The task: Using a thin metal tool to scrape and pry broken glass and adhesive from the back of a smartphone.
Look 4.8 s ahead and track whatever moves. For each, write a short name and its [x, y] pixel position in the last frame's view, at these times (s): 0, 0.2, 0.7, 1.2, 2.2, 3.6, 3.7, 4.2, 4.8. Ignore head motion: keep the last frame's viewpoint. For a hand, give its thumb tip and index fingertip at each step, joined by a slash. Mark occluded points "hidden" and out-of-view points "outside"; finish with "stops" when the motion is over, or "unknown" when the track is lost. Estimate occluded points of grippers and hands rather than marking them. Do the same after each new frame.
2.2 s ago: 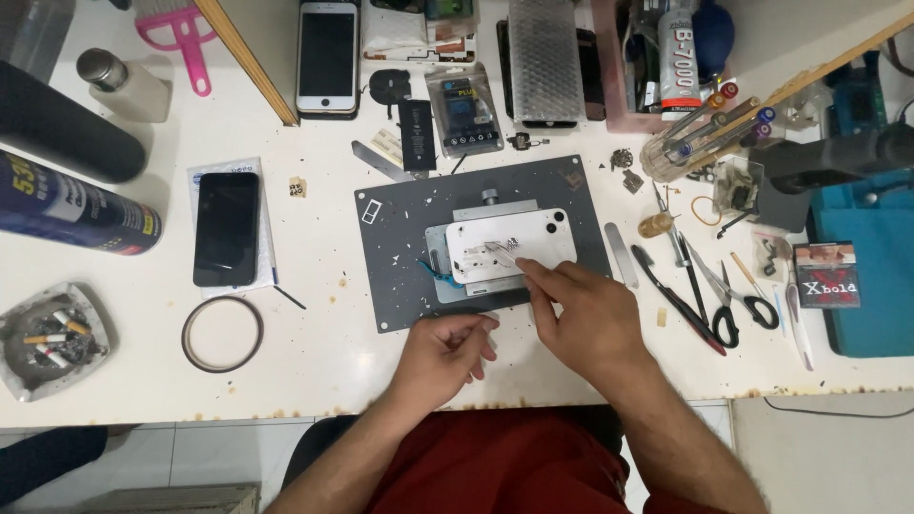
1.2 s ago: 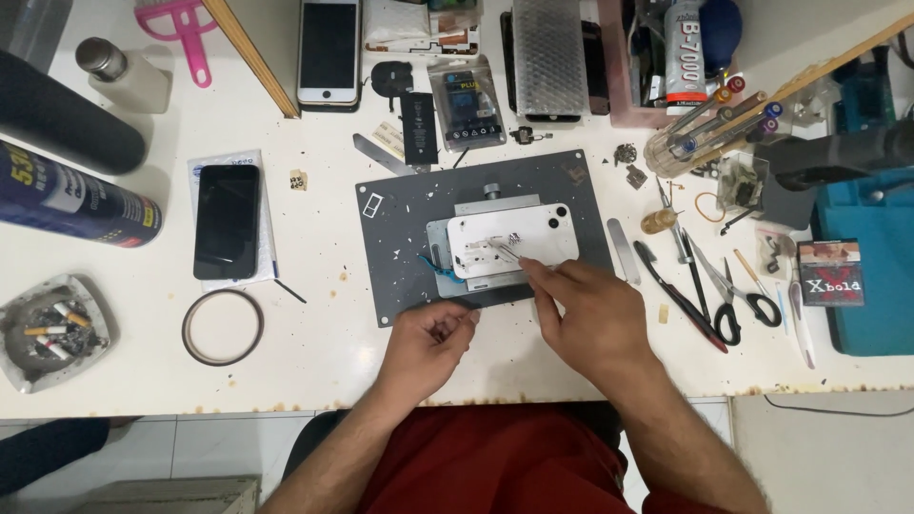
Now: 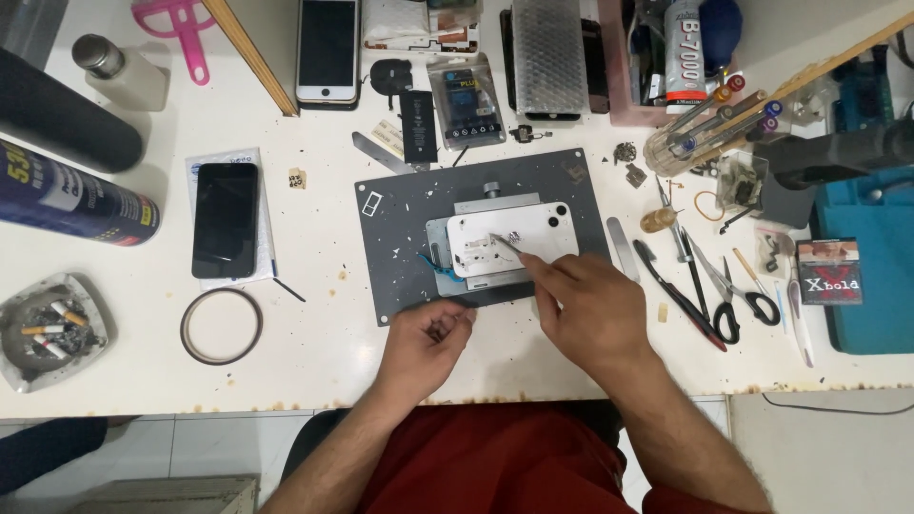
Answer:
thin metal scalpel: [514, 250] [513, 251] [510, 252] [510, 250] [517, 256] [335, 308] [344, 308] [349, 315] [351, 317]
black and red toothbrush: [680, 298] [680, 298] [680, 298] [680, 298] [680, 298] [700, 299] [662, 297] [496, 333] [562, 297]
left hand: [468, 317]/[473, 322] [467, 321]/[478, 315] [488, 283]/[498, 291] [490, 273]/[507, 282] [487, 330]/[501, 330] [363, 311]/[368, 330] [377, 323]/[375, 313] [380, 330]/[383, 335] [379, 336]/[381, 341]
right hand: [540, 280]/[530, 263] [539, 278]/[527, 262] [537, 285]/[526, 263] [536, 284]/[532, 271] [538, 276]/[535, 259] [705, 315]/[710, 301] [670, 327]/[658, 310] [510, 364]/[499, 334] [575, 325]/[570, 306]

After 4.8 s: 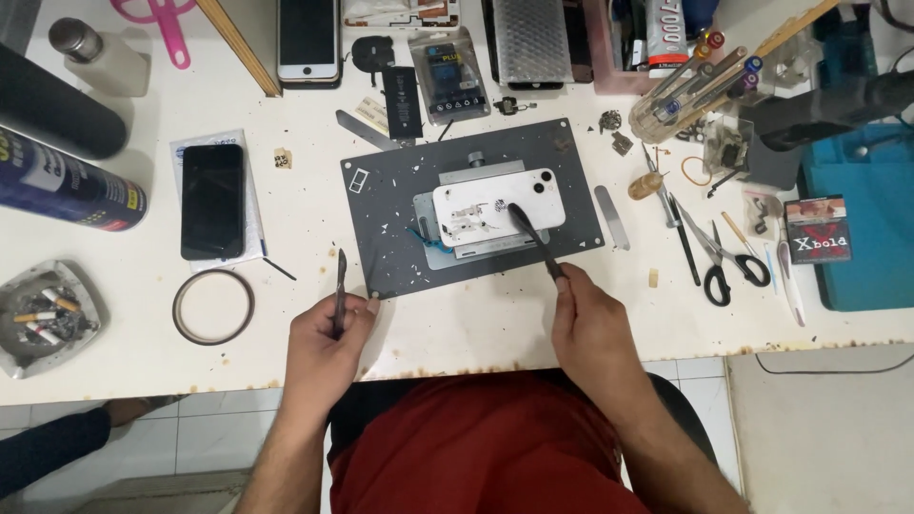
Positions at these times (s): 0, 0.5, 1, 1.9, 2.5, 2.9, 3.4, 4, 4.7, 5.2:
thin metal scalpel: [340, 291] [344, 286] [342, 281] [343, 276] [416, 271] [483, 287] [520, 212] [499, 219] [493, 217] [492, 216]
black and red toothbrush: [547, 257] [502, 278] [486, 283] [490, 290] [667, 260] stops
left hand: [369, 309]/[371, 315] [372, 298]/[371, 318] [363, 294]/[379, 292] [372, 289]/[370, 286] [419, 296]/[441, 284] [500, 298]/[510, 282] [486, 261]/[492, 258] [489, 237]/[508, 247] stops
right hand: [563, 288]/[558, 271] [519, 321]/[523, 288] [502, 316]/[502, 294] [510, 318]/[508, 298] [667, 268]/[693, 250] [504, 310]/[484, 298] [538, 233]/[535, 224] [531, 246]/[517, 225] [530, 240]/[512, 226] [532, 232]/[508, 218]

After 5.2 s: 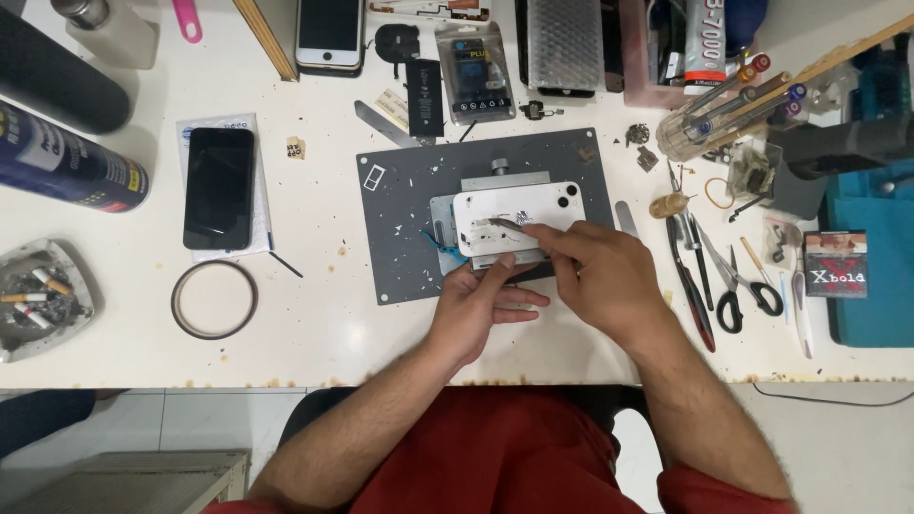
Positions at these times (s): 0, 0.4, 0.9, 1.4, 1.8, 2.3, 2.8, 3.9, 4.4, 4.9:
right hand: [558, 247]/[533, 230] [562, 239]/[535, 227] [563, 251]/[543, 234] [574, 263]/[548, 244] [566, 248]/[543, 229] [558, 258]/[541, 234] [557, 263]/[541, 230] [569, 269]/[547, 234] [556, 253]/[540, 224] [556, 255]/[536, 226]

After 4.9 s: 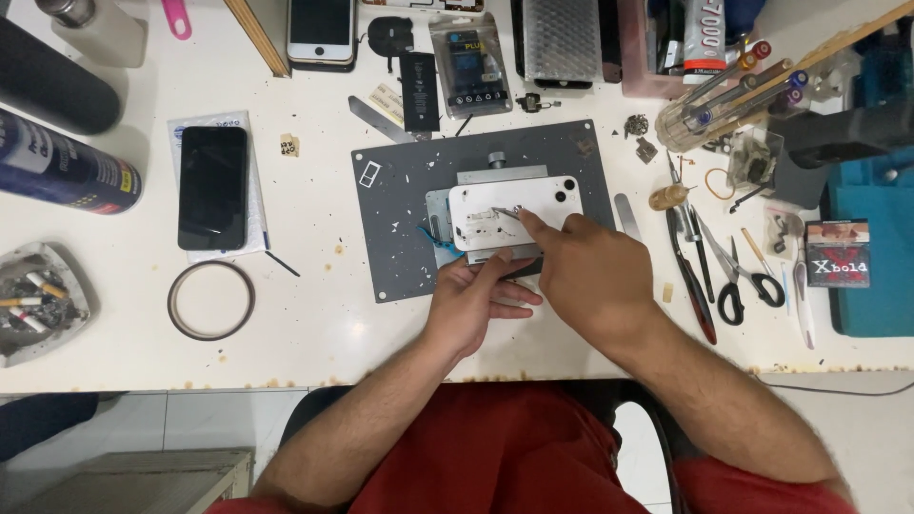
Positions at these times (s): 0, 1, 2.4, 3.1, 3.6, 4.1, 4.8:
thin metal scalpel: [514, 214] [523, 217] [548, 188] [525, 202] [519, 217] stops
right hand: [554, 250]/[534, 221] [541, 228]/[547, 221] [570, 202]/[565, 189] [551, 221]/[549, 205] [552, 234]/[539, 222] [556, 219]/[543, 214] [552, 222]/[539, 223]

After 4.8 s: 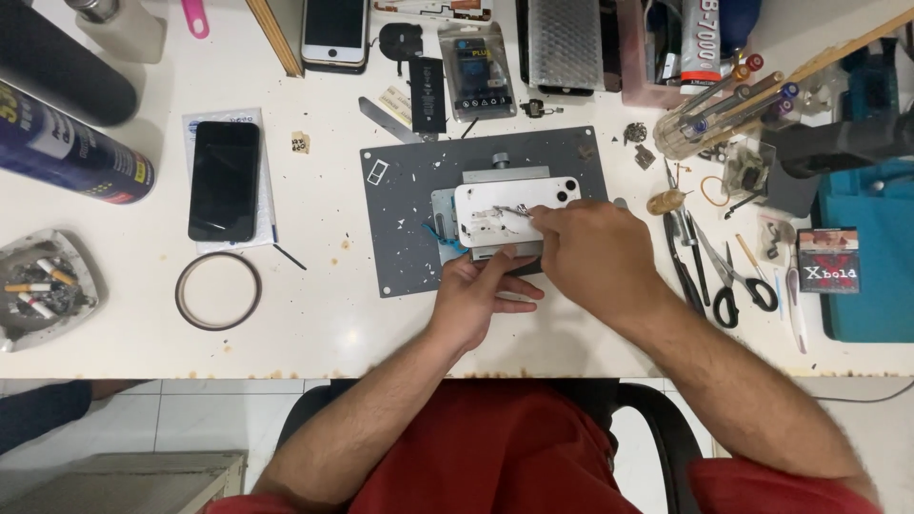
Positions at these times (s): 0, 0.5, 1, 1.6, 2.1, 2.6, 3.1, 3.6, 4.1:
right hand: [556, 220]/[543, 222] [558, 229]/[543, 219] [538, 248]/[534, 223] [536, 241]/[529, 219] [544, 236]/[544, 223] [551, 234]/[540, 221] [552, 244]/[537, 234] [550, 245]/[524, 224] [558, 234]/[535, 221]

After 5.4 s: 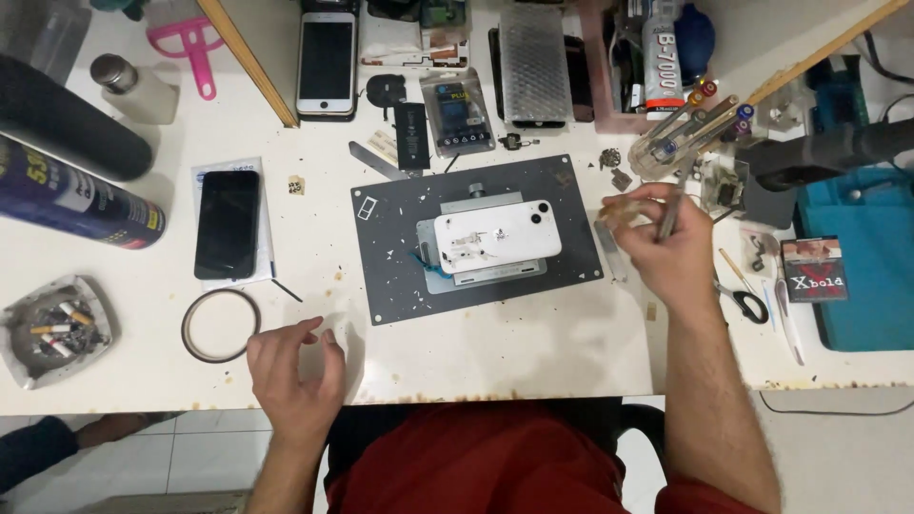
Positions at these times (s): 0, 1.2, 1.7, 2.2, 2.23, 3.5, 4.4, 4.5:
thin metal scalpel: [671, 210] [514, 213] [511, 213] [510, 211] stops
wooden-handled awl: [621, 213] [502, 234] [500, 233] stops
right hand: [609, 220]/[621, 201] [495, 232]/[499, 235] [493, 234]/[497, 237] [494, 231]/[499, 242] [495, 230]/[498, 238] [493, 225]/[499, 227] stops

